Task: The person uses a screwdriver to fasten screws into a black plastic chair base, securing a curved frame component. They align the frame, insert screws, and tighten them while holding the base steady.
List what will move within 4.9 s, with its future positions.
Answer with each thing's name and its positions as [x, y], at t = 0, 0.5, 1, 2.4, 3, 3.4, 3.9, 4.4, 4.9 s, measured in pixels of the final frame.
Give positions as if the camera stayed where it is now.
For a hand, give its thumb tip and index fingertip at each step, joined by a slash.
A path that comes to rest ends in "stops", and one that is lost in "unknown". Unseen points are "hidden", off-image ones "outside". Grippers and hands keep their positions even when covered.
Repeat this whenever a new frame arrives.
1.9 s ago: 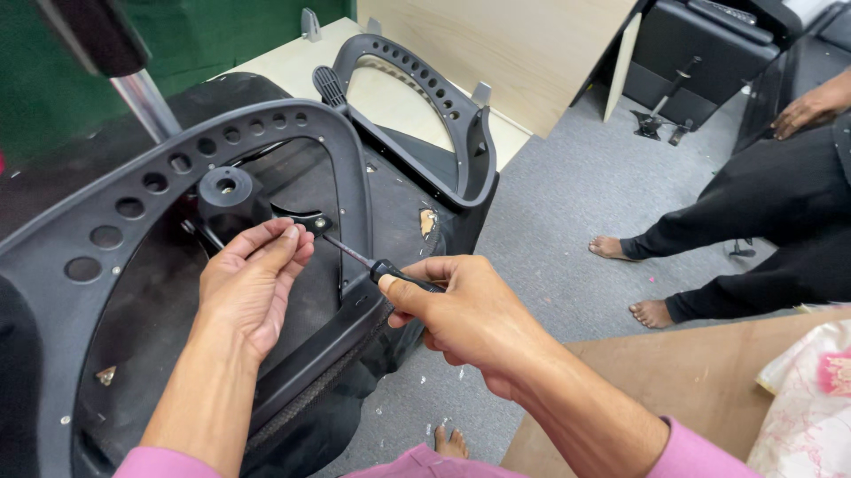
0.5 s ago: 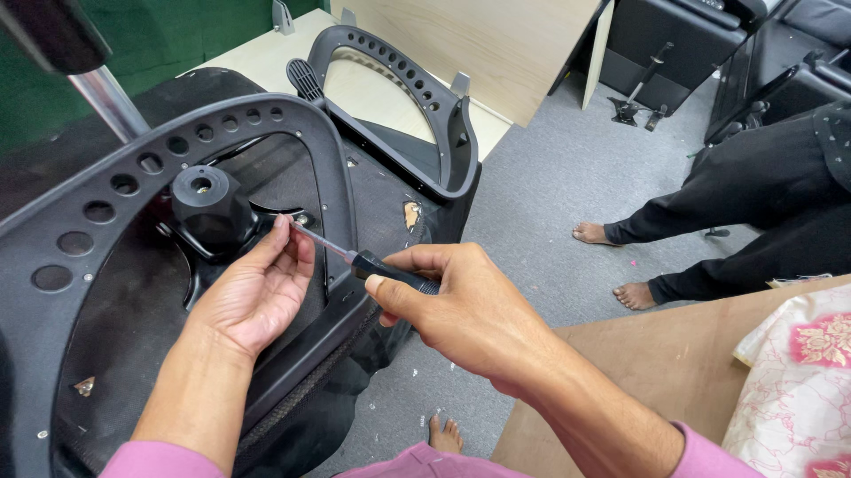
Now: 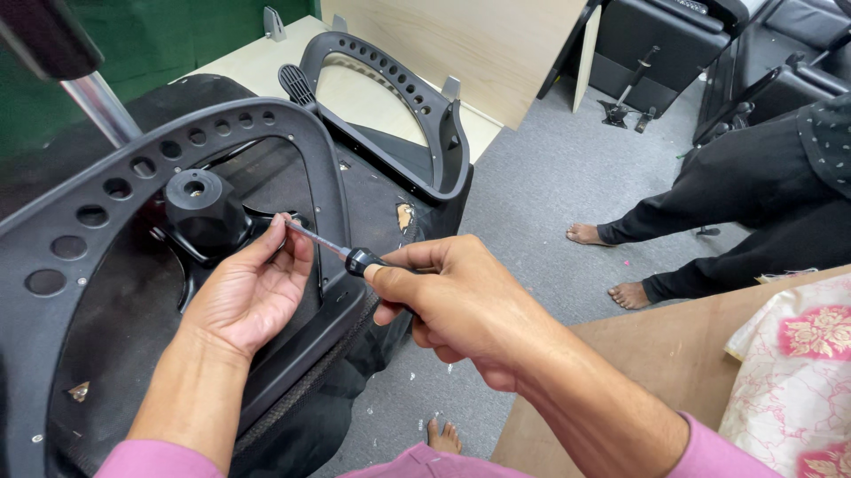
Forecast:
black-handled screwdriver: [360, 262] [374, 257] [414, 284] [373, 293] [371, 298] [367, 299] [373, 291] [369, 293] [356, 286]
curved black plastic frame with holes: [157, 157] [157, 157] [144, 167] [156, 171] stops
small metal screw: [286, 218] [300, 214] [346, 246] [334, 277] stops
left hand: [278, 219]/[282, 219] [295, 226]/[308, 229] [323, 262]/[319, 239] [337, 285]/[336, 256] stops
right hand: [365, 270]/[366, 293] [379, 265]/[379, 283] [415, 302]/[417, 318] [379, 313]/[398, 307] [383, 314]/[400, 291] [367, 321]/[389, 298] [378, 282]/[404, 287] [378, 288]/[404, 308] [363, 285]/[387, 288]

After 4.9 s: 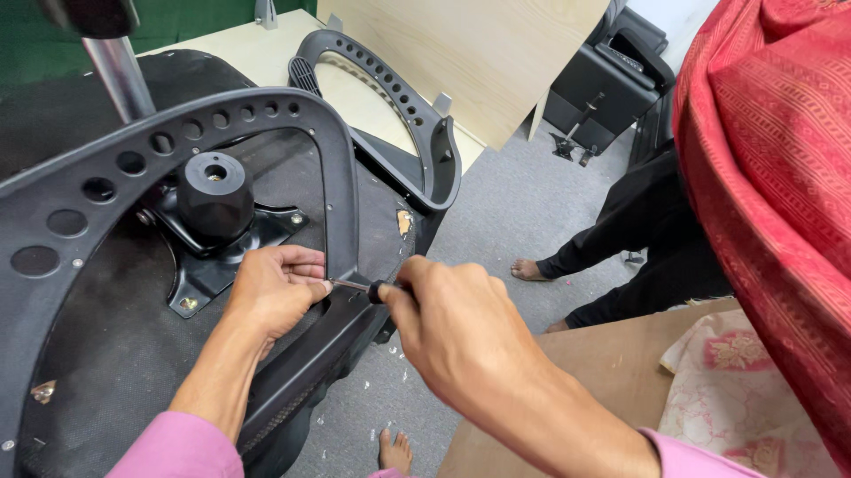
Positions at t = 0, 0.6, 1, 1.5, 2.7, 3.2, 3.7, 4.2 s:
black-handled screwdriver: [378, 292] [391, 306] [376, 295] [386, 294] [392, 289] [396, 287] [388, 284] [375, 286]
right hand: [386, 292]/[406, 297] [392, 330]/[419, 316] [383, 297]/[405, 305] [397, 310]/[416, 303] [393, 316]/[417, 277] [411, 313]/[427, 305] [401, 306]/[423, 294] [364, 294]/[378, 301]

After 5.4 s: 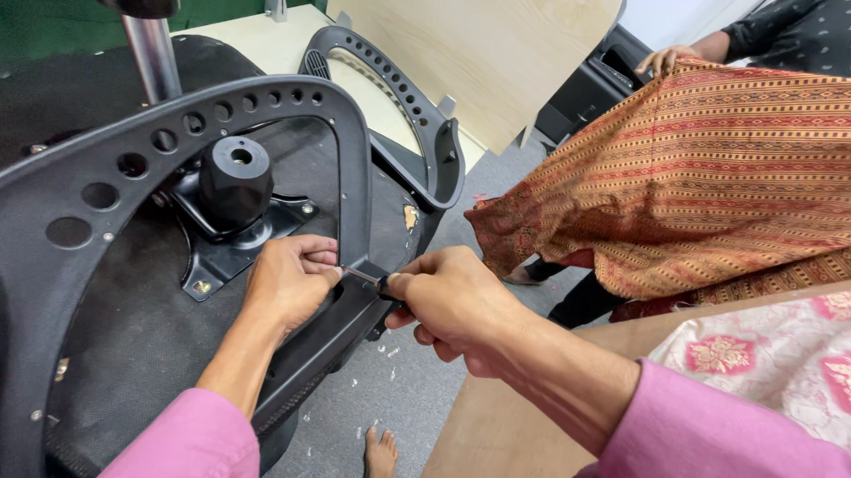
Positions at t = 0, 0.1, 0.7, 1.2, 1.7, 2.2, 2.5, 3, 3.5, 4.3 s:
black-handled screwdriver: [383, 285] [384, 284] [373, 290] [376, 273] [383, 270] [435, 286] [457, 252] [399, 184] [351, 206] [520, 329]
curved black plastic frame with holes: [179, 130] [168, 129] [182, 132] [176, 135] [193, 131] [207, 135] [145, 150] [57, 103] [10, 139] [374, 154]
left hand: [338, 275]/[336, 250] [337, 272]/[335, 247] [340, 252]/[341, 254] [333, 252]/[337, 251] [333, 251]/[338, 266] [359, 254]/[347, 257] [341, 283]/[330, 264] [89, 387]/outside outside [170, 406]/[162, 425]
right hand: [387, 282]/[379, 294] [397, 312]/[404, 300] [387, 305]/[378, 293] [408, 295]/[400, 287] [394, 270]/[396, 286] [451, 263]/[435, 288] [451, 264]/[440, 264] [359, 192]/[379, 201] [314, 221]/[328, 223] [494, 288]/[502, 304]

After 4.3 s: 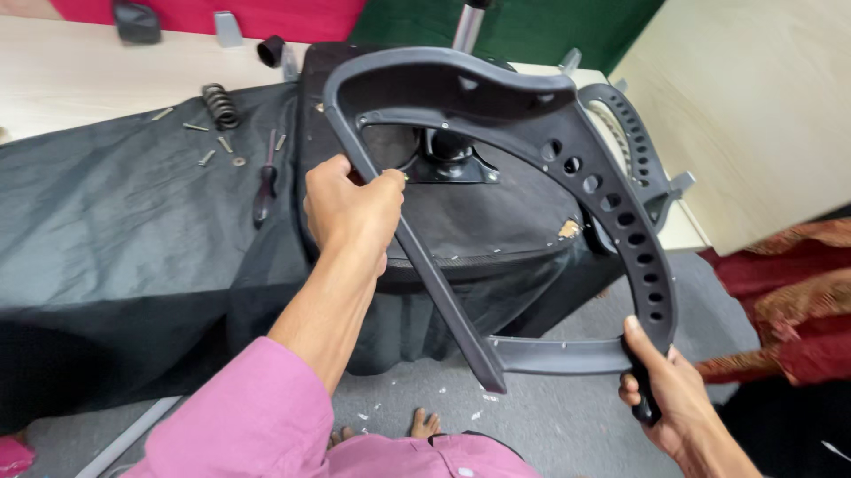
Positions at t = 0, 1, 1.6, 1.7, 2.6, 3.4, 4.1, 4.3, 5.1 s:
black-handled screwdriver: [641, 378] [786, 295] [766, 282] [764, 287] [571, 235] [343, 120] [372, 132] [378, 138] [378, 138]
curved black plastic frame with holes: [582, 173] [702, 182] [683, 192] [686, 193] [686, 179] stops
left hand: [389, 180]/[380, 188] [618, 166]/[614, 162] [603, 183]/[581, 151] [611, 182]/[584, 153] [555, 213]/[555, 226] [348, 124]/[340, 109] [376, 172]/[355, 134] [390, 204]/[353, 158] [390, 249]/[344, 193]
right hand: [632, 320]/[635, 345] [744, 270]/[737, 281] [742, 265]/[720, 279] [742, 267]/[722, 285] [583, 258]/[582, 222] [337, 197]/[344, 142] [375, 208]/[385, 149] [413, 231]/[426, 189] [471, 246]/[485, 194]

